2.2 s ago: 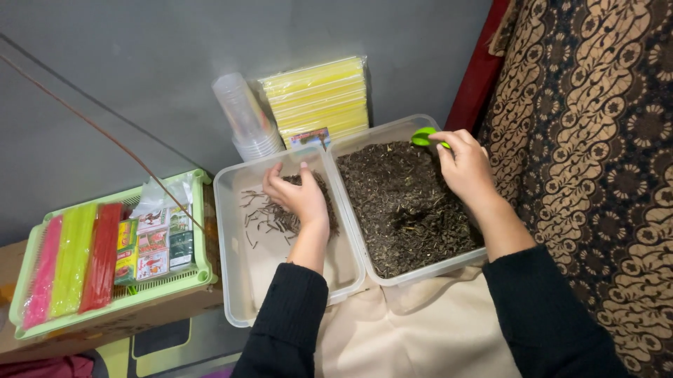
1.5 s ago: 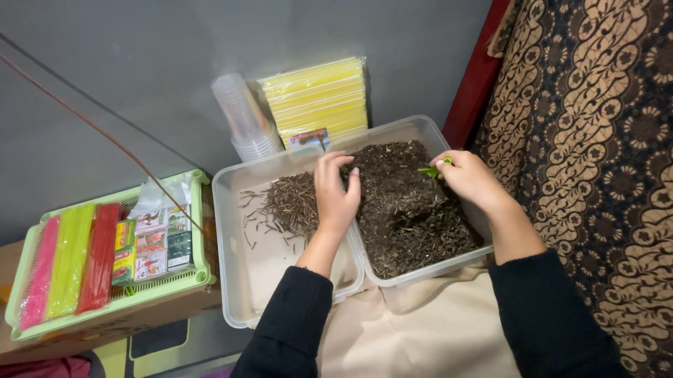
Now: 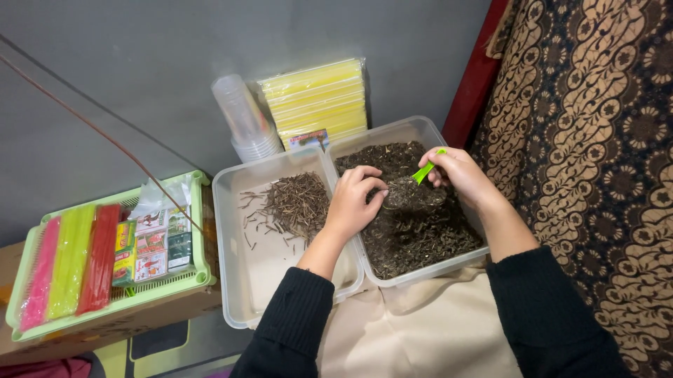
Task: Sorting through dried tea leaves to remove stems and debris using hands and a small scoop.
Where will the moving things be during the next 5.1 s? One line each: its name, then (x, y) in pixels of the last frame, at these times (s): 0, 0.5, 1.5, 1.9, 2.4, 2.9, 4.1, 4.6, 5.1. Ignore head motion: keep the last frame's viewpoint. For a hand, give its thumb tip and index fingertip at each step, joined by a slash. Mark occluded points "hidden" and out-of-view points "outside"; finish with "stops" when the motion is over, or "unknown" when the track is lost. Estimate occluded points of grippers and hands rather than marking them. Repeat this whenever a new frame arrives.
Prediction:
small green plastic scoop: (420, 175) (421, 166) (401, 168) (413, 143) (413, 157) (417, 174) (410, 181) (412, 174) (419, 145)
left hand: (384, 193)/(383, 191) (363, 171)/(365, 172) (365, 179)/(365, 172) (366, 182)/(367, 174) (370, 187)/(373, 180) (371, 188)/(375, 180) (385, 207)/(390, 193) (386, 199)/(385, 196) (382, 202)/(380, 197)
right hand: (429, 156)/(419, 164) (434, 151)/(424, 153) (418, 166)/(407, 161) (427, 155)/(415, 146) (433, 147)/(425, 142) (430, 150)/(427, 157) (430, 147)/(423, 158) (433, 146)/(426, 154) (435, 149)/(428, 140)

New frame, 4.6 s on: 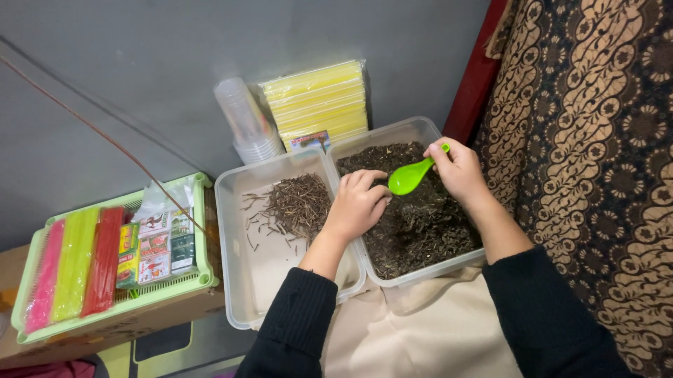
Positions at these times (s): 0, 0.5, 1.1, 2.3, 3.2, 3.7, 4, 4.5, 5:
small green plastic scoop: (412, 174) (418, 145) (408, 150) (411, 163) (408, 174) (408, 176) (406, 171) (395, 164) (391, 151)
left hand: (386, 199)/(385, 197) (382, 202)/(380, 198) (304, 171)/(293, 171) (326, 170)/(321, 162) (375, 180)/(378, 173) (373, 180)/(375, 179) (320, 169)/(320, 167) (346, 172)/(344, 167) (360, 182)/(360, 175)
right hand: (433, 146)/(426, 154) (435, 150)/(427, 140) (425, 152)/(418, 143) (424, 156)/(416, 155) (434, 138)/(423, 150) (432, 140)/(423, 153) (433, 141)/(423, 151) (409, 159)/(403, 151) (407, 160)/(400, 149)

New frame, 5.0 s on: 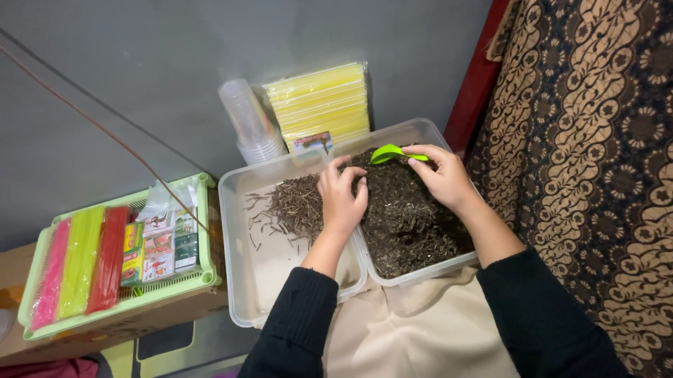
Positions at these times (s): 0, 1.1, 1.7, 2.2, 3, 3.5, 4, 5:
small green plastic scoop: (393, 152) (410, 169) (412, 177) (410, 180) (409, 180) (427, 141) (423, 146) (430, 173)
left hand: (363, 182)/(362, 176) (365, 183)/(366, 179) (370, 186)/(374, 183) (381, 200)/(385, 195) (381, 199)/(382, 195) (377, 182)/(375, 182) (308, 181)/(306, 182) (381, 189)/(380, 174)
right hand: (410, 161)/(402, 150) (427, 157)/(421, 154) (433, 156)/(426, 156) (430, 158)/(423, 159) (429, 157)/(423, 159) (441, 149)/(429, 136) (430, 165)/(421, 151) (456, 153)/(439, 155)

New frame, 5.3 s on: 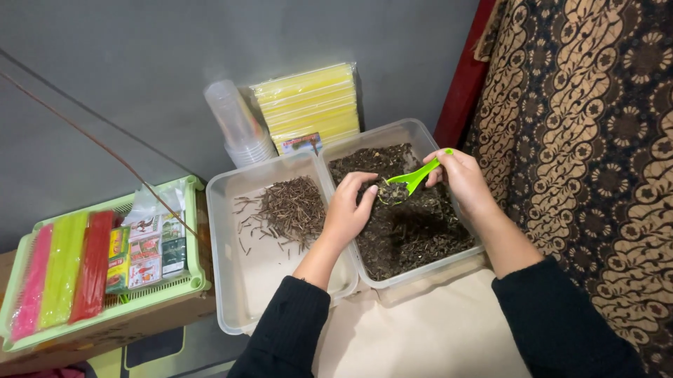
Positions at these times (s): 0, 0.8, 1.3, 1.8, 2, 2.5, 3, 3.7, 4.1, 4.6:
small green plastic scoop: (412, 180) (412, 184) (411, 185) (408, 159) (410, 142) (426, 163) (423, 170) (420, 186) (411, 186) (403, 168)
left hand: (374, 188)/(378, 177) (375, 192)/(376, 191) (375, 192)/(376, 192) (315, 168)/(316, 167) (275, 178)/(270, 179) (312, 172)/(299, 162) (373, 197)/(362, 168) (379, 195)/(381, 189) (384, 201)/(388, 193) (359, 191)/(369, 183)
right hand: (440, 155)/(423, 159) (439, 156)/(423, 160) (437, 157)/(421, 161) (427, 162)/(416, 152) (424, 158)/(416, 144) (429, 159)/(424, 157) (421, 174)/(424, 179) (431, 159)/(421, 168) (422, 162)/(413, 171) (422, 159)/(410, 158)

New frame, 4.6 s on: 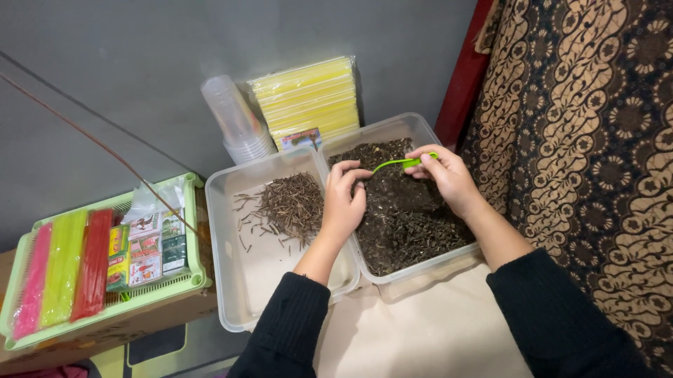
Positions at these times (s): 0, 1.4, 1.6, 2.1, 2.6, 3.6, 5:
small green plastic scoop: (404, 162) (432, 202) (428, 203) (419, 193) (410, 190) (403, 170) (397, 178)
left hand: (359, 185)/(370, 177) (377, 205)/(390, 205) (376, 205)/(390, 204) (386, 207)/(392, 204) (390, 205)/(385, 204) (378, 192)/(376, 175) (386, 202)/(382, 195)
right hand: (423, 152)/(411, 151) (422, 162)/(421, 176) (422, 162)/(419, 177) (433, 148)/(423, 160) (428, 147)/(417, 159) (433, 145)/(422, 152) (420, 151)/(409, 159)

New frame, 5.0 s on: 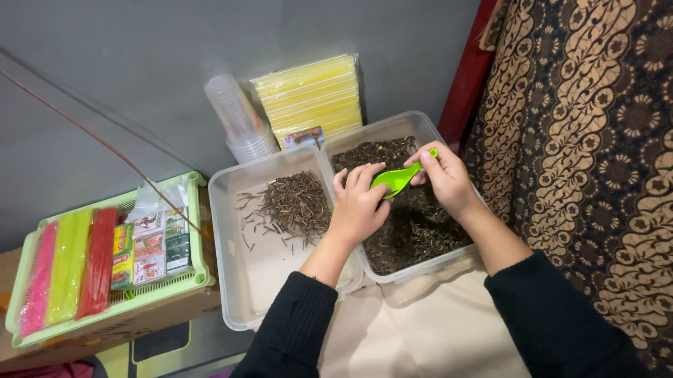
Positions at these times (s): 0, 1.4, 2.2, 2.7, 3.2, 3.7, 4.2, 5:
small green plastic scoop: (400, 177) (429, 194) (423, 210) (405, 176) (400, 166) stops
left hand: (389, 201)/(385, 195) (353, 176)/(352, 167) (379, 189)/(382, 185) (373, 180)/(374, 175) (373, 186)/(374, 173) (366, 195)/(375, 188) (366, 193)/(373, 184) (369, 193)/(373, 178)
right hand: (424, 150)/(412, 158) (421, 172)/(418, 170) (413, 180)/(416, 185) (420, 148)/(413, 145) (420, 142)/(414, 139) stops

